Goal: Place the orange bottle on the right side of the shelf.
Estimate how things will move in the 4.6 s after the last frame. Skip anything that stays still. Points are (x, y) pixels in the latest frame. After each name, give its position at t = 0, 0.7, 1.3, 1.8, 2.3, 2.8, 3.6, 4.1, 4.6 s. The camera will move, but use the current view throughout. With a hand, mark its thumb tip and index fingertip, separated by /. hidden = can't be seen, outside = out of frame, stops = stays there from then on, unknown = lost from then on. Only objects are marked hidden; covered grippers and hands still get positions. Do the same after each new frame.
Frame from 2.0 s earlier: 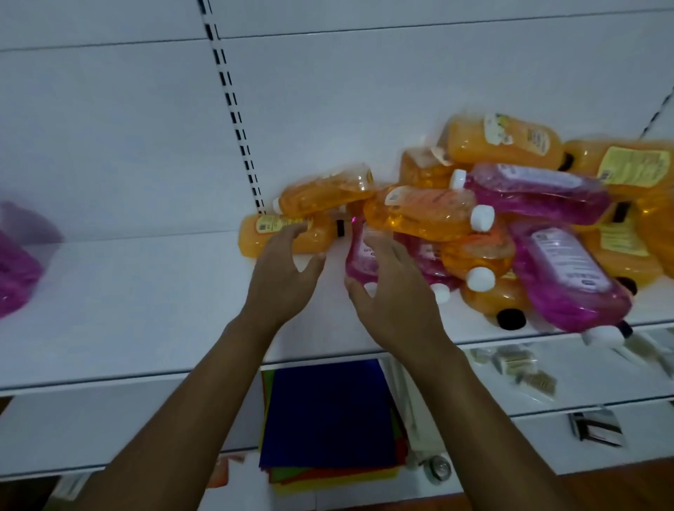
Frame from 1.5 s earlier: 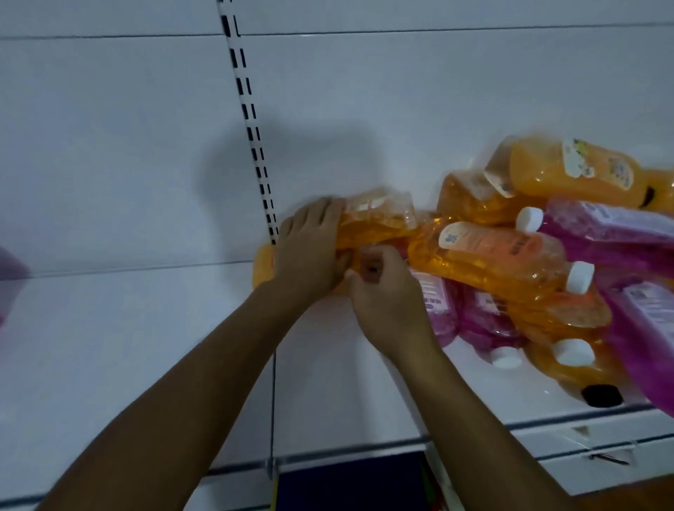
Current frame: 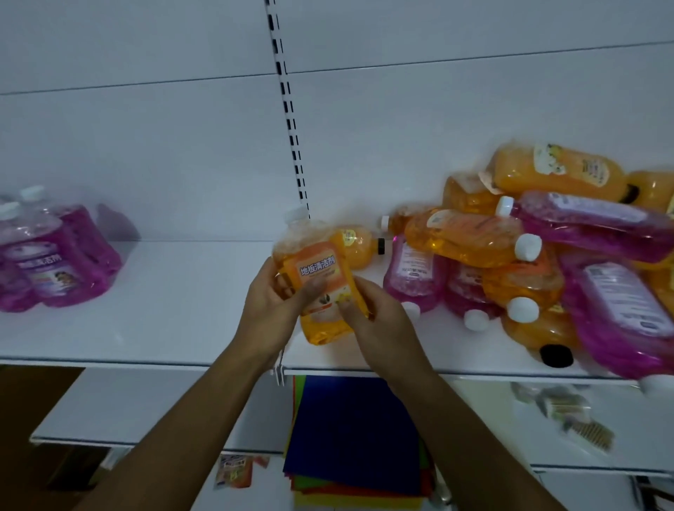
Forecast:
orange bottle with white cap: (319, 282) (250, 235) (260, 217) stops
orange bottle with black cap: (356, 247) (356, 247) (345, 252) (351, 260) (352, 228) (361, 268) outside outside outside
left hand: (323, 273)/(308, 247) (255, 238)/(245, 210) (266, 220)/(258, 198) (351, 272)/(351, 228) (366, 223)/(357, 195) (329, 198)/(354, 205) outside outside outside
right hand: (339, 294)/(337, 273) (319, 260)/(338, 227) (329, 273)/(337, 233) (337, 270)/(349, 250) (373, 277)/(384, 260) (348, 284)/(370, 258) outside outside outside

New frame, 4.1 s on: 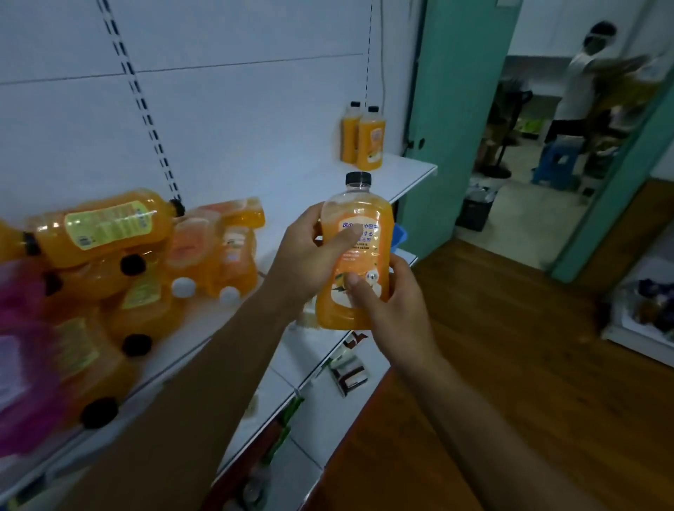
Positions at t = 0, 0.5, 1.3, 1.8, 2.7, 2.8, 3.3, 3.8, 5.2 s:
orange bottle with black cap: (356, 256) (350, 169) (337, 142) (337, 142) (337, 142) (337, 142) (337, 142) hidden hidden
orange bottle with white cap: (230, 215) (230, 215) (230, 215) (230, 215) (272, 183) (277, 178) (284, 179) (229, 212) outside
left hand: (358, 222)/(350, 208) (348, 151)/(337, 142) (336, 142)/(316, 132) (285, 177)/(269, 168) (251, 173)/(228, 175) (258, 174)/(241, 180) (269, 170)/(260, 165) (203, 198)/(182, 200) outside
right hand: (350, 272)/(367, 257) (347, 175)/(358, 165) (340, 155)/(343, 145) (287, 196)/(283, 183) (281, 167)/(269, 180) (291, 166)/(276, 176) (293, 167)/(274, 179) (232, 189)/(217, 198) outside

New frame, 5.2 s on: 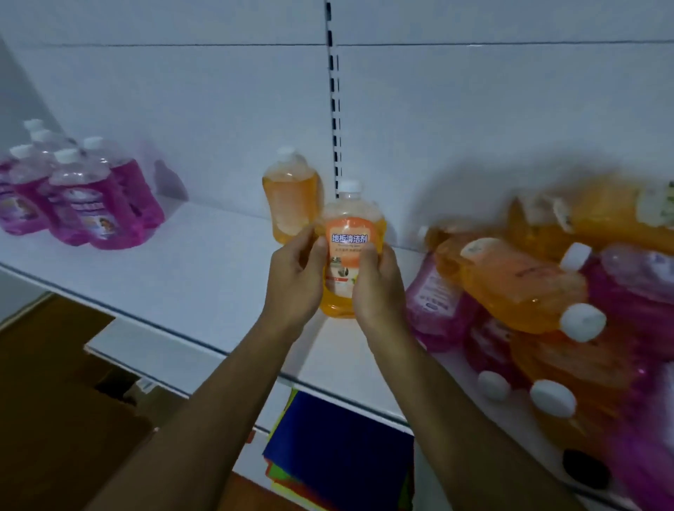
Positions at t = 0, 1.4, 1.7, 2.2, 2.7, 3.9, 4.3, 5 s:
orange bottle with white cap: (349, 253) (350, 223) stops
orange bottle with white cap: (511, 282) (511, 282) (515, 284) (454, 266) (349, 305) (294, 239) stops
pink bottle with white cap: (436, 300) (436, 300) (436, 300) (436, 300) (436, 300) (436, 300) (432, 303) (339, 312)
left hand: (321, 233)/(338, 226) (387, 270)/(355, 216) (560, 343)/(556, 267) (482, 229)/(446, 192) (303, 240)/(333, 228) (264, 214)/(243, 191) (417, 332)/(421, 284) (322, 238)/(317, 268)
right hand: (371, 240)/(360, 241) (411, 306)/(420, 280) (493, 414)/(502, 383) (463, 384)/(502, 336) (357, 364)/(381, 312) (316, 280)/(339, 249) (400, 354)/(396, 339) (321, 348)/(370, 304)

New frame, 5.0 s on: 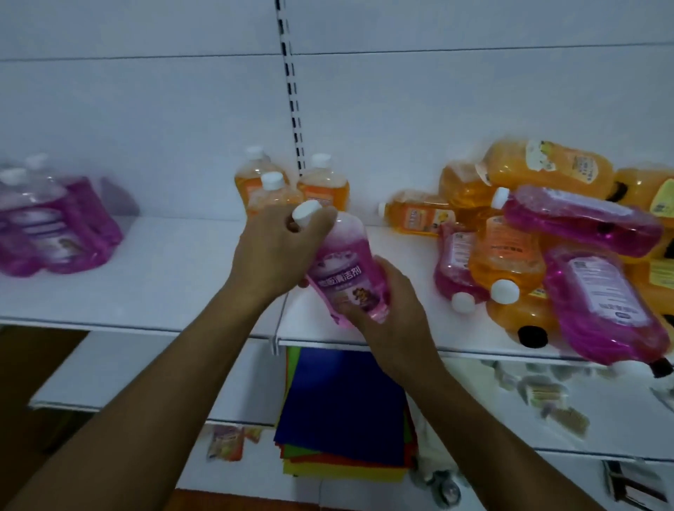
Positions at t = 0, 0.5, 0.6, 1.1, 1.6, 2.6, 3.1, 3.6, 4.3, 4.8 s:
pink bottle with white cap: (343, 266) (183, 274) (151, 269) (114, 220) (130, 215) stops
pink bottle with white cap: (579, 219) (579, 219) (579, 219) (579, 219) (579, 219) (579, 219) (563, 217) (570, 217) (436, 176) (414, 200)
left hand: (328, 201)/(323, 231) (148, 229)/(138, 229) (116, 229)/(103, 227) (91, 198)/(76, 188) (121, 230)/(101, 224) (493, 252)/(484, 231) (533, 197)/(510, 168) (551, 191)/(530, 179) (394, 172)/(377, 135) (417, 194)/(374, 166)
right hand: (336, 296)/(365, 256) (178, 307)/(197, 272) (150, 305)/(171, 271) (126, 253)/(116, 234) (145, 249)/(183, 220) (448, 307)/(453, 280) (598, 234)/(652, 192) (603, 229)/(634, 196) (470, 191)/(493, 154) (450, 207)/(459, 178)

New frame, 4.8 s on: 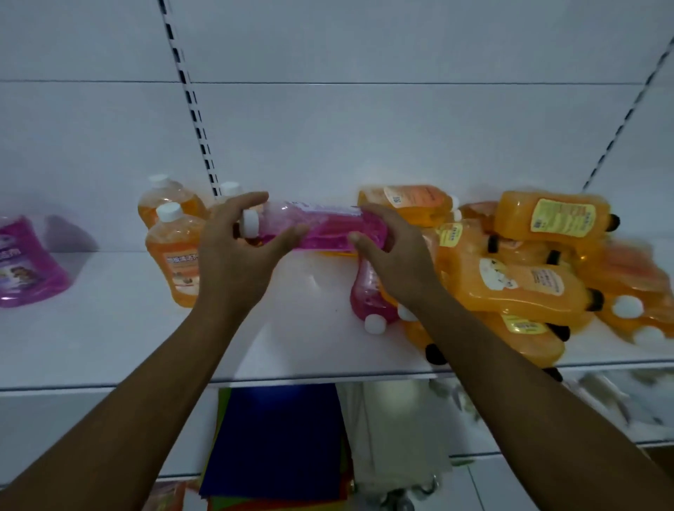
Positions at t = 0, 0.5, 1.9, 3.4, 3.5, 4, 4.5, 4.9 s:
pink bottle with white cap: (318, 227) (314, 203) outside hidden hidden hidden hidden hidden
orange bottle with white cap: (415, 273) (415, 273) (415, 273) (415, 273) (415, 273) (417, 257) (412, 235) (393, 202)
left hand: (304, 225)/(270, 196) (279, 169)/(257, 138) outside (385, 242)/(383, 228) (421, 248)/(415, 232) (451, 295)/(423, 237) (419, 189)/(419, 209) (372, 160)/(375, 173)
right hand: (349, 233)/(359, 204) (324, 237)/(335, 214) outside (384, 295)/(398, 268) (433, 296)/(447, 269) (453, 285)/(466, 259) (417, 263)/(433, 207) (386, 225)/(395, 206)

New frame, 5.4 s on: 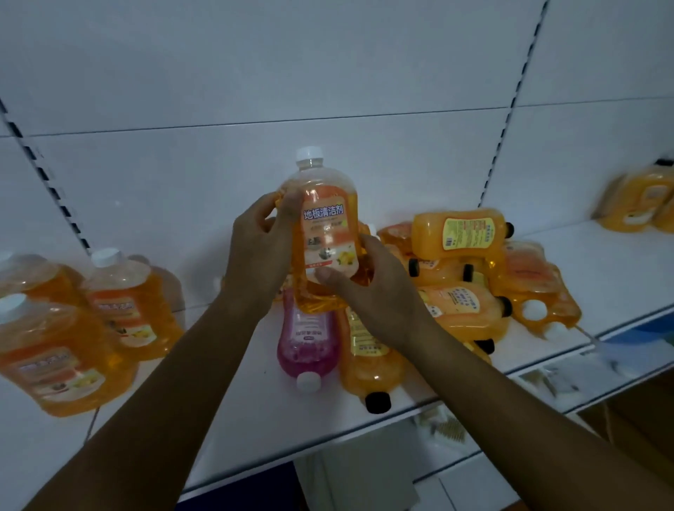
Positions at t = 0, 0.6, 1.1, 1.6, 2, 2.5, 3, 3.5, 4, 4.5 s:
orange bottle with white cap: (322, 234) (373, 252) (157, 334) stops
pink bottle with white cap: (309, 339) (309, 339) (309, 339) (309, 339) (311, 335) (263, 308) (210, 338) outside outside outside
left hand: (291, 186)/(303, 187) (354, 206)/(340, 217) (101, 322)/(112, 322) (166, 329)/(129, 312) (318, 380)/(322, 311) (239, 288)/(244, 290) (179, 295)/(175, 301) outside outside outside
right hand: (319, 264)/(332, 236) (371, 289)/(380, 257) (139, 381)/(168, 335) (181, 361)/(205, 305) (324, 289)/(313, 274) (290, 318)/(286, 271) (203, 391)/(217, 325) outside outside outside

